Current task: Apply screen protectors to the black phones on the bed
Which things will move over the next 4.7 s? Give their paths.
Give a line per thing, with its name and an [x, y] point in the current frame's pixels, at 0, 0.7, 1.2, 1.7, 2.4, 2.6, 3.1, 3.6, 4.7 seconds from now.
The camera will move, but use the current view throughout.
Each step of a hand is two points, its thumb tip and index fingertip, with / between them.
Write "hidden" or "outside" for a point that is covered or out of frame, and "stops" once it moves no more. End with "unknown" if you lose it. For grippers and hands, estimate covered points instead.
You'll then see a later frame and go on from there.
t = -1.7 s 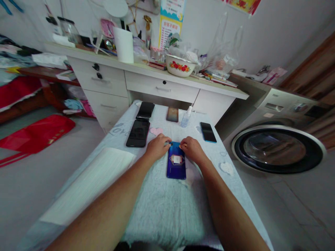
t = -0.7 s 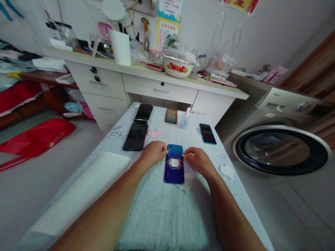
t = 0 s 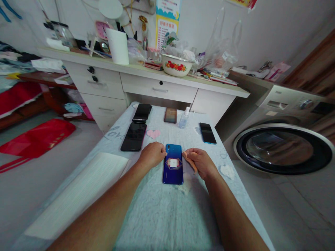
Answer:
blue-backed smartphone: [173, 164] [173, 162] [171, 160] [168, 159] [162, 158] [167, 161] [169, 164] stops
small orange cloth: [191, 162] [191, 160] [189, 158] [183, 160] [181, 165] [184, 165] [179, 156] [177, 156] [177, 158]
left hand: [165, 153]/[164, 156] [166, 153]/[164, 157] [168, 151]/[166, 157] [173, 147]/[167, 150] [161, 146]/[158, 151] [164, 149]/[163, 152] [164, 154]/[163, 155] [162, 155]/[160, 161] [165, 171]/[159, 166]
right hand: [185, 155]/[186, 155] [187, 153]/[186, 152] [185, 149]/[185, 150] [181, 153]/[180, 152] [176, 158]/[176, 158] [179, 158]/[179, 158] [180, 155]/[180, 156] [178, 155]/[177, 156] [178, 157]/[175, 158]

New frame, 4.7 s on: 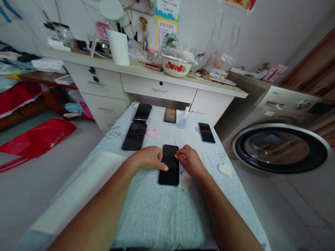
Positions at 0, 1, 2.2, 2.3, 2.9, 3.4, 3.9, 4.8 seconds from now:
left hand: [165, 169]/[159, 164] [165, 183]/[162, 168] [159, 146]/[164, 145] [159, 145]/[164, 145] [158, 139]/[161, 135] [157, 138]/[160, 134] [158, 139]/[160, 134] [161, 140]/[164, 138]
right hand: [177, 155]/[175, 157] [179, 156]/[176, 158] [178, 144]/[176, 146] [177, 144]/[175, 146] [169, 143]/[166, 145] [166, 147]/[162, 149] [168, 143]/[166, 145] [175, 144]/[171, 145]

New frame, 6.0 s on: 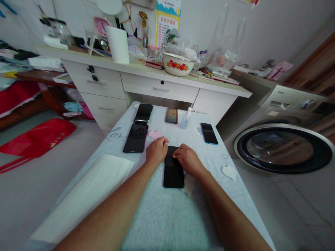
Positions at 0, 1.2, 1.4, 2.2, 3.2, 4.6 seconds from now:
right hand: [177, 155]/[173, 158] [176, 148]/[173, 150] [179, 147]/[176, 148] [182, 158]/[181, 158] [181, 148]/[179, 149] [168, 145]/[166, 148]

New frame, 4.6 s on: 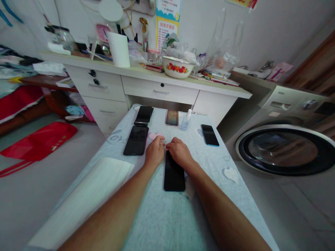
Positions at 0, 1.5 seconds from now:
right hand: [168, 147]/[166, 150] [168, 159]/[164, 161]

